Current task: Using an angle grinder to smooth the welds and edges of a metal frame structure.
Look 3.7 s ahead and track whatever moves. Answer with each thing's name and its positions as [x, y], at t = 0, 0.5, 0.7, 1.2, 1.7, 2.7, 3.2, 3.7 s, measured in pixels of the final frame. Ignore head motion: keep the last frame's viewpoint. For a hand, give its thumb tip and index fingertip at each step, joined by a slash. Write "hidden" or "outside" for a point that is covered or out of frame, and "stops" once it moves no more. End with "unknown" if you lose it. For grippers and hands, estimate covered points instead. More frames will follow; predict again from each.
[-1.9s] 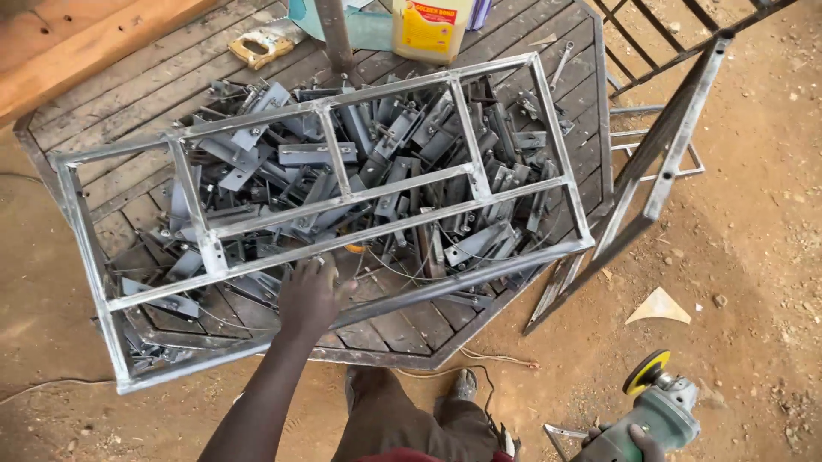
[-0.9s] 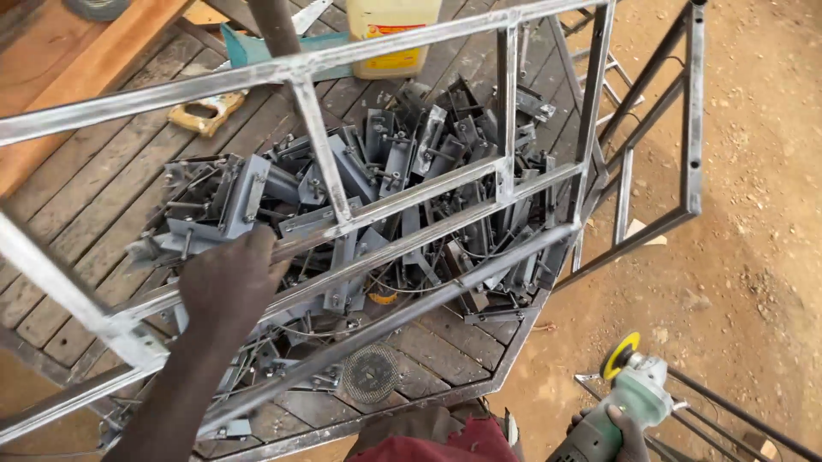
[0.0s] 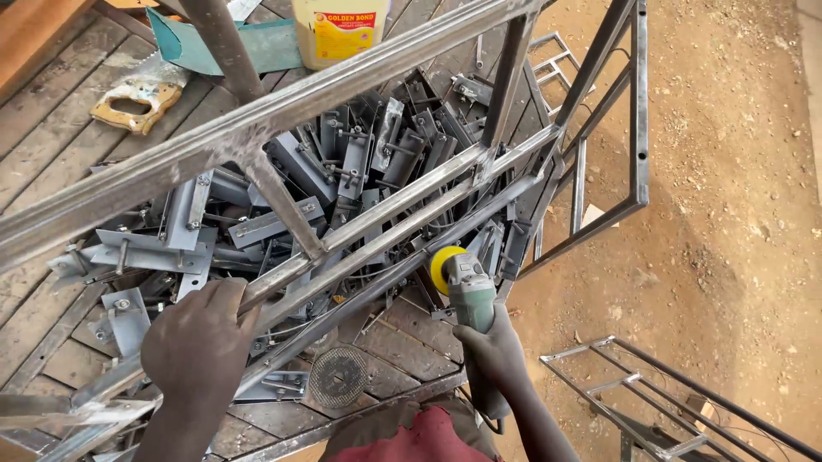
green angle grinder with yellow disc: [473, 312] [464, 315] [465, 310] [449, 300] [456, 304] [467, 327] [506, 344] [517, 358]
welded metal frame with rectangular grid: [327, 246] [328, 282] [335, 288] [419, 262] [397, 262] [369, 267] [349, 252] [372, 188]
left hand: [258, 308]/[239, 292] [294, 362]/[255, 376] [294, 383]/[265, 407] [321, 418]/[314, 415] [329, 418]/[316, 403] [322, 407]/[313, 389] [296, 371]/[281, 366] [233, 273]/[182, 250]
right hand: [457, 330]/[476, 322] [451, 340]/[474, 331] [452, 336]/[476, 326] [445, 331]/[466, 314] [454, 334]/[474, 316] [459, 348]/[468, 330] [491, 372]/[501, 353] [501, 386]/[511, 368]

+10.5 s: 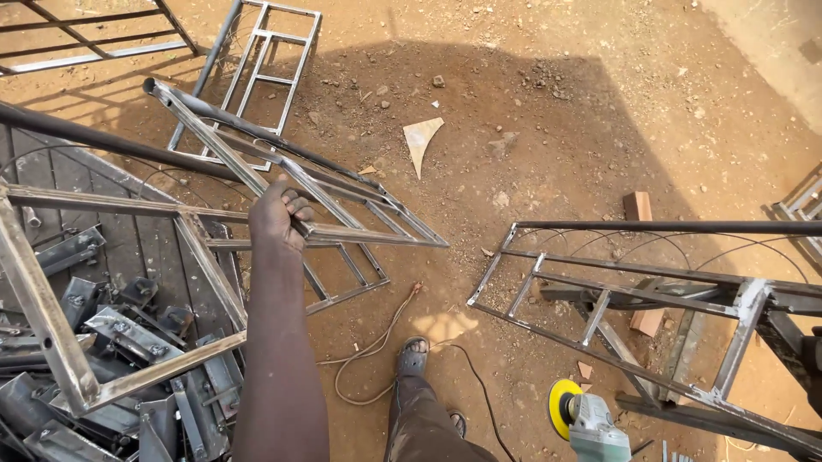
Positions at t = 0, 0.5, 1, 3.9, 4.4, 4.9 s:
green angle grinder with yellow disc: hidden hidden [585, 425] hidden hidden outside
welded metal frame with rectangular grid: [302, 218] outside stops
welded metal frame with curved wire trim: [655, 308] [655, 308] [655, 308] outside outside outside
left hand: [284, 174]/[281, 194] [259, 274]/[231, 293] [344, 291]/[327, 280] outside outside outside

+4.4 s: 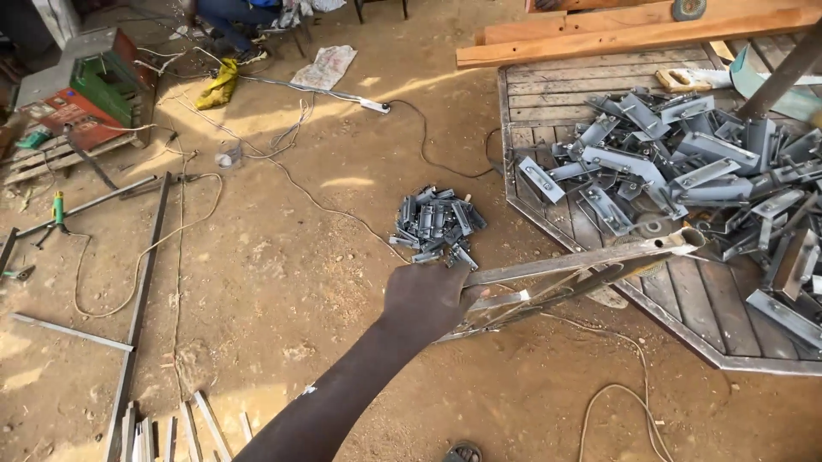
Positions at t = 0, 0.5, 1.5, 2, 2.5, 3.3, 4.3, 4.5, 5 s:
green angle grinder with yellow disc: hidden outside [477, 364] [480, 378] [484, 379] [479, 384] [536, 449] [554, 444] [530, 454]
welded metal frame with curved wire trim: [552, 285] [504, 311] [512, 297] [521, 313] [520, 315] [517, 313] [499, 305] [502, 301] [505, 309]
left hand: [478, 291]/[457, 283] [434, 331]/[397, 326] [428, 309]/[388, 304] [441, 327]/[392, 322] [442, 326]/[398, 315] [442, 323]/[396, 311] [436, 300]/[388, 292] [435, 298]/[386, 292] [436, 308]/[389, 301]

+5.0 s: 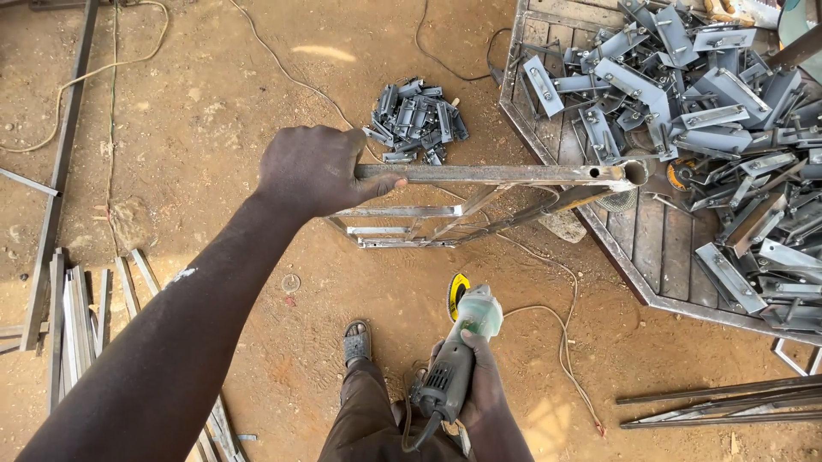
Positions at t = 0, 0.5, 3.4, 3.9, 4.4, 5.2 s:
green angle grinder with yellow disc: [462, 344] [441, 297] hidden hidden [716, 255] [703, 194]
welded metal frame with curved wire trim: [475, 199] [486, 220] [471, 155] [503, 100] [587, 67] [654, 44]
left hand: [399, 181]/[346, 165] [404, 214]/[356, 187] [387, 126]/[381, 122] [470, 57]/[483, 43] [569, 26]/outside [630, 18]/outside
right hand: [463, 334]/[448, 341] [420, 307]/[435, 295] unknown

